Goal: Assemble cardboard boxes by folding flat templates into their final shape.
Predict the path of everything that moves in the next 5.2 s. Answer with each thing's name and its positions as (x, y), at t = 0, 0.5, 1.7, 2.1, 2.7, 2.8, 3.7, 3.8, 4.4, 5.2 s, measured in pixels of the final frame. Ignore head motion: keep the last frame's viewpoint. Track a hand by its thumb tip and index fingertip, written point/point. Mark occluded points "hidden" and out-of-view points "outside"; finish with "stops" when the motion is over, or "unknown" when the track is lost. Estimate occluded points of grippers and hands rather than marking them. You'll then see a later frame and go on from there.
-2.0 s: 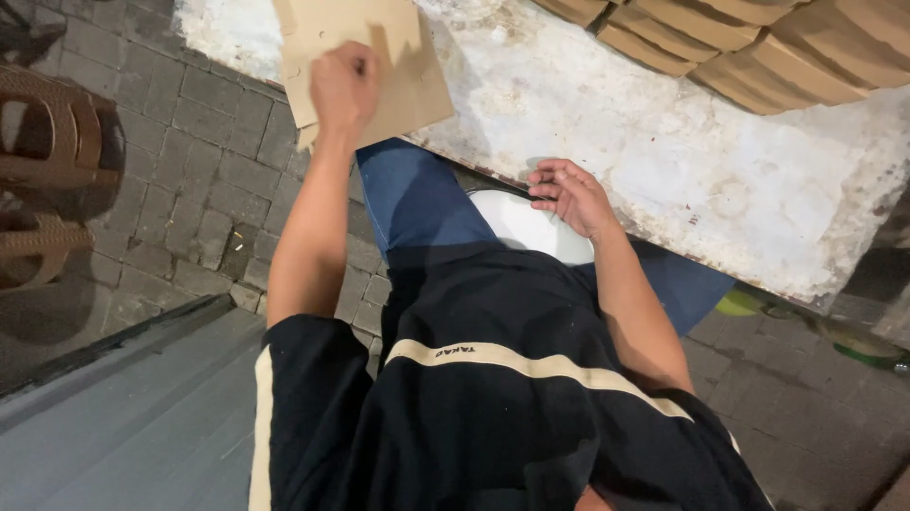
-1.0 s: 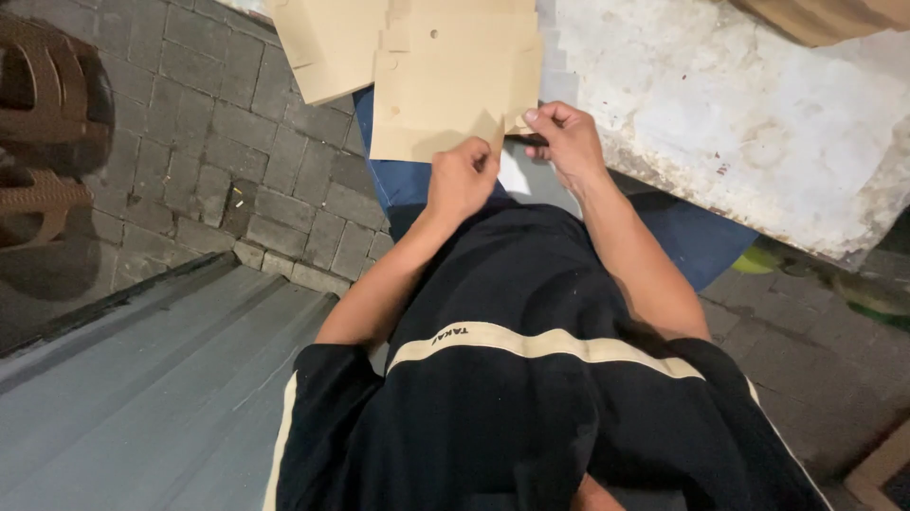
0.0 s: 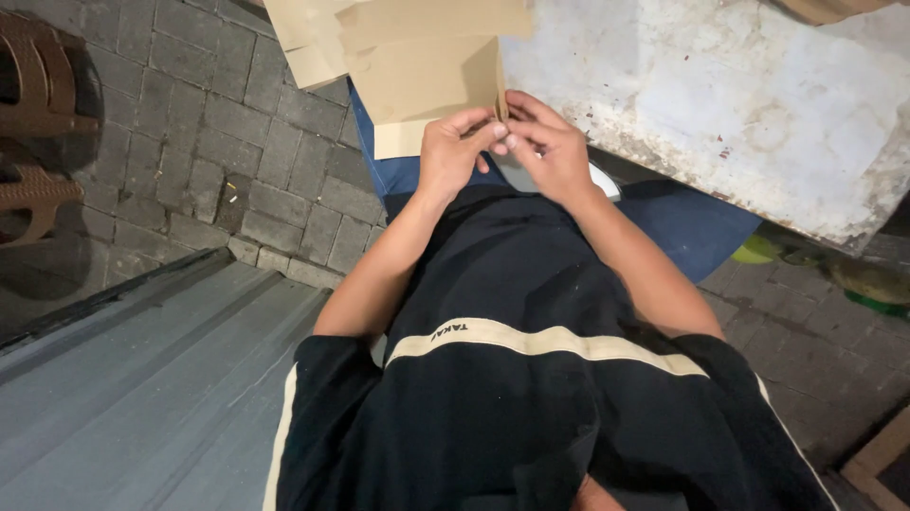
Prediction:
brown cardboard box template: (431, 57) (489, 67) (458, 136) (522, 43) (521, 50) (520, 51) (488, 59) (490, 58) (464, 51) (436, 45)
left hand: (502, 125)/(506, 115) (460, 122)/(455, 136) (467, 107)/(462, 117) (466, 103)/(467, 112) (484, 138)/(477, 121) (481, 139)/(475, 127) (478, 148)/(468, 146) (444, 142)/(435, 136) (453, 102)/(446, 86) (469, 50)/(469, 70)
right hand: (507, 136)/(497, 123) (580, 92)/(582, 100) (604, 83)/(618, 32) (534, 127)/(551, 109) (508, 130)/(505, 149) (507, 135)/(501, 148) (502, 162)/(486, 127) (540, 136)/(541, 98) (518, 109)/(559, 44) (527, 74)/(539, 97)

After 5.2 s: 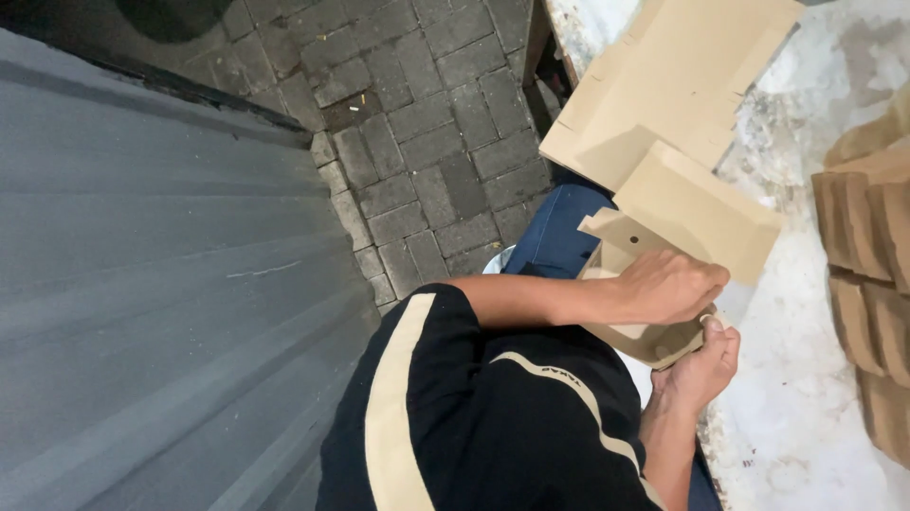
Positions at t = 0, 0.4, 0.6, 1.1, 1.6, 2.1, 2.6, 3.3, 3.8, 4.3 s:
brown cardboard box template: (680, 248) (722, 288) (710, 293) (706, 283) (721, 309) (712, 281) (738, 367) (730, 401) (721, 392) (732, 404)
left hand: (706, 283)/(693, 293) (704, 347)/(704, 349) (706, 359)/(704, 358) (697, 347)/(699, 344) (686, 328)/(675, 322) (654, 262)/(654, 226) (706, 371)/(725, 376) (731, 374)/(728, 375) (724, 369)/(724, 370) (721, 373)/(725, 378)
right hand: (714, 323)/(710, 346) (726, 344)/(717, 353) (722, 349)/(713, 356) (704, 341)/(713, 340) (711, 355)/(717, 354) (745, 353)/(756, 352) (712, 365)/(713, 354) (730, 387)/(723, 358) (747, 411)/(752, 391) (755, 441)/(775, 439)

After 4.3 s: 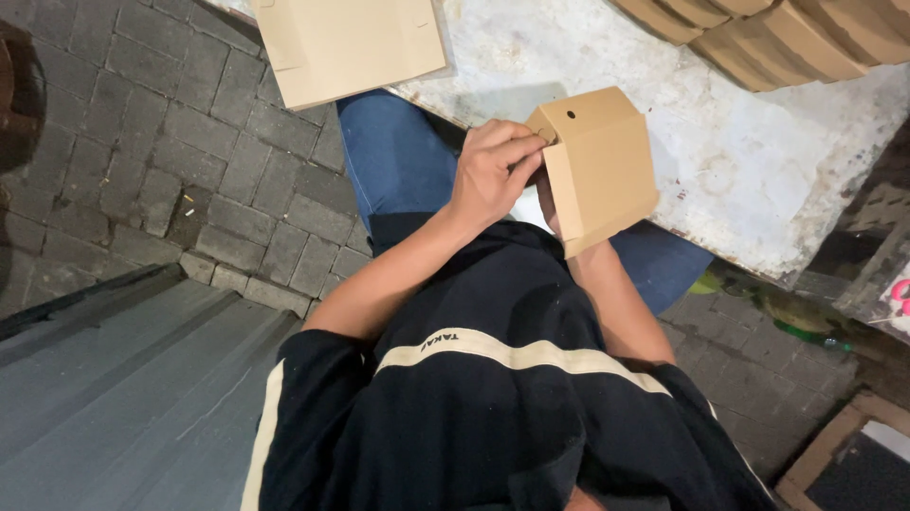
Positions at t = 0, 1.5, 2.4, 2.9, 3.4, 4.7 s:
brown cardboard box template: (594, 163) (503, 102) (485, 107) (483, 116) (479, 126) (559, 167)
left hand: (540, 148)/(546, 149) (499, 138)/(488, 98) (521, 165)/(501, 122) (523, 170)/(510, 162) (524, 177)/(510, 166) (535, 174)/(545, 183)
right hand: (650, 173)/(665, 157) (548, 135)/(558, 112) (529, 161)/(539, 158) (538, 171)/(543, 170) (531, 179)/(533, 171) (572, 171)/(580, 181)

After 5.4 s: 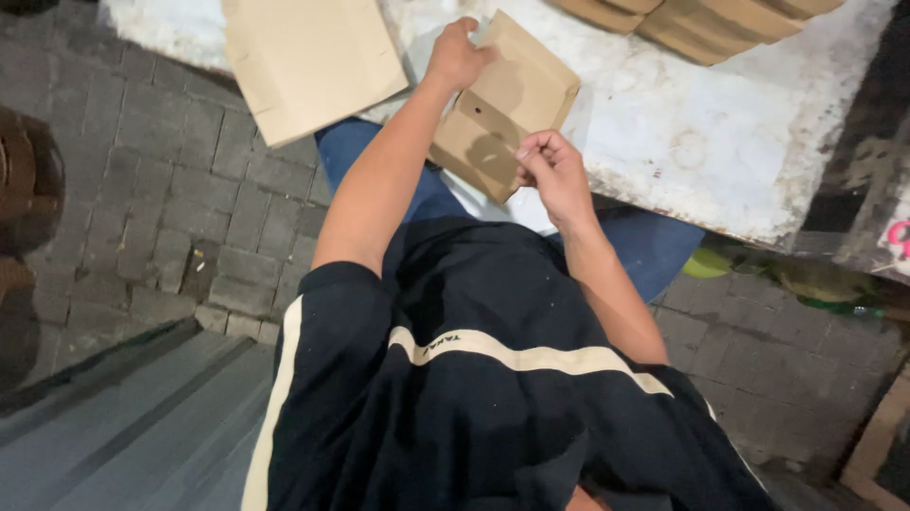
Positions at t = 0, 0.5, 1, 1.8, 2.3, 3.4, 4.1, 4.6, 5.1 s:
brown cardboard box template: (505, 106) (540, 125) (549, 152) (555, 122) (547, 137) (539, 79) (522, 67) hidden hidden
left hand: (494, 49)/(473, 23) (548, 156)/(559, 143) (540, 128)/(541, 127) (553, 143)/(558, 142) (557, 175)/(562, 141) (498, 150)/(499, 131) (523, 150)/(494, 132) unknown
right hand: (521, 152)/(524, 152) (580, 143)/(570, 141) (566, 146)/(564, 148) (561, 145)/(557, 133) (546, 154)/(540, 143) (521, 160)/(569, 107) (510, 197)/(547, 127) (529, 154)/(525, 142) (527, 157)/(525, 149)

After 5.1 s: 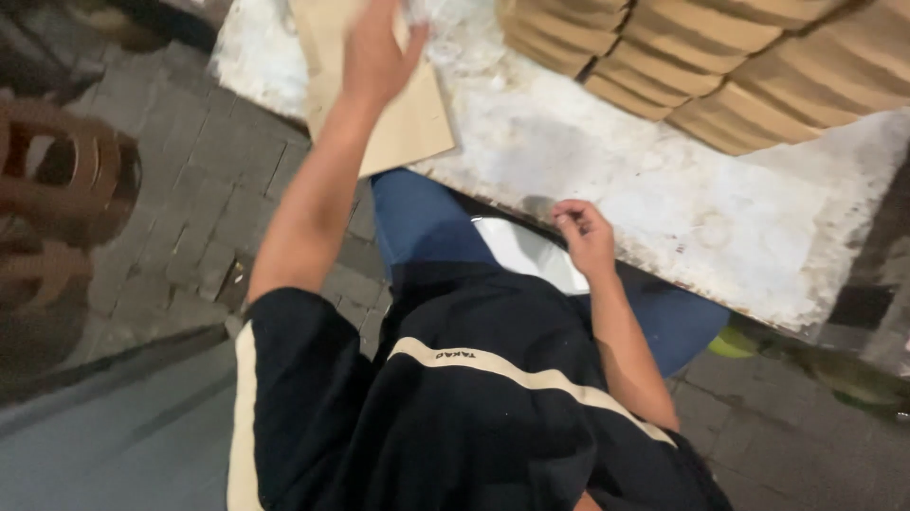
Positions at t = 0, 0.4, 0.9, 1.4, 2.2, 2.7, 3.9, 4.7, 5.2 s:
brown cardboard box template: (387, 92) (364, 93) (369, 66) (454, 162) (447, 173) (447, 175) (441, 179) (503, 176) (519, 164)
right hand: (559, 215)/(558, 208) (533, 212)/(529, 207) (554, 213)/(550, 207) (500, 196)/(502, 190) (499, 226)/(507, 223) (491, 227)/(498, 211) (491, 227)/(500, 226) (559, 188)/(570, 170) (518, 218)/(529, 230)

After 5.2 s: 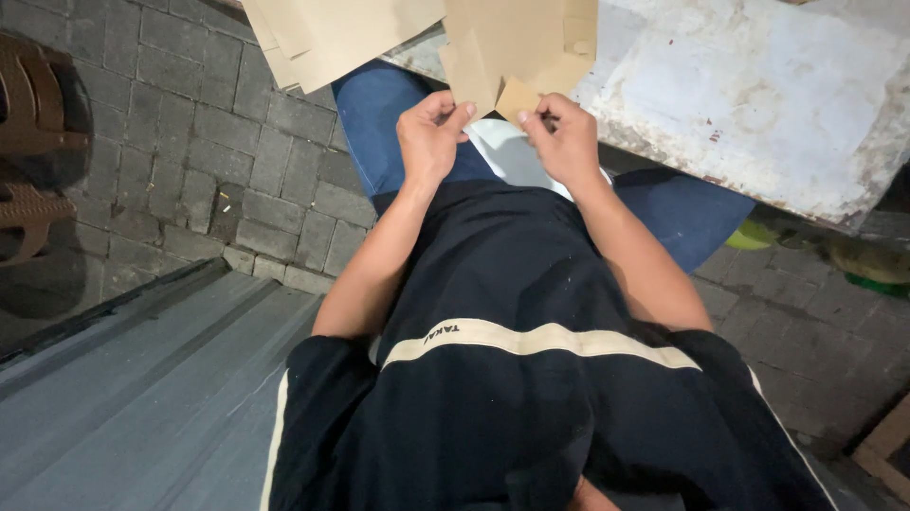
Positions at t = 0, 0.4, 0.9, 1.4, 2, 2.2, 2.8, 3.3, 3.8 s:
brown cardboard box template: (522, 35) (521, 45) (517, 47) (508, 51) (492, 52) (507, 52) (512, 50) (510, 48) (512, 42)
left hand: (470, 106)/(471, 105) (493, 118)/(482, 110) (499, 120)/(500, 121) (466, 101)/(466, 107) (540, 2)/(530, 17) outside/(531, 27) (554, 3)/(549, 20) (530, 37)/(534, 62) (557, 65)/(559, 72)
right hand: (522, 114)/(536, 129) (509, 122)/(506, 116) (506, 130)/(499, 125) (592, 63)/(605, 48) (559, 82)/(551, 36) (564, 96)/(548, 57) (565, 100)/(561, 81) (579, 73)/(577, 69) (586, 63)/(589, 75)

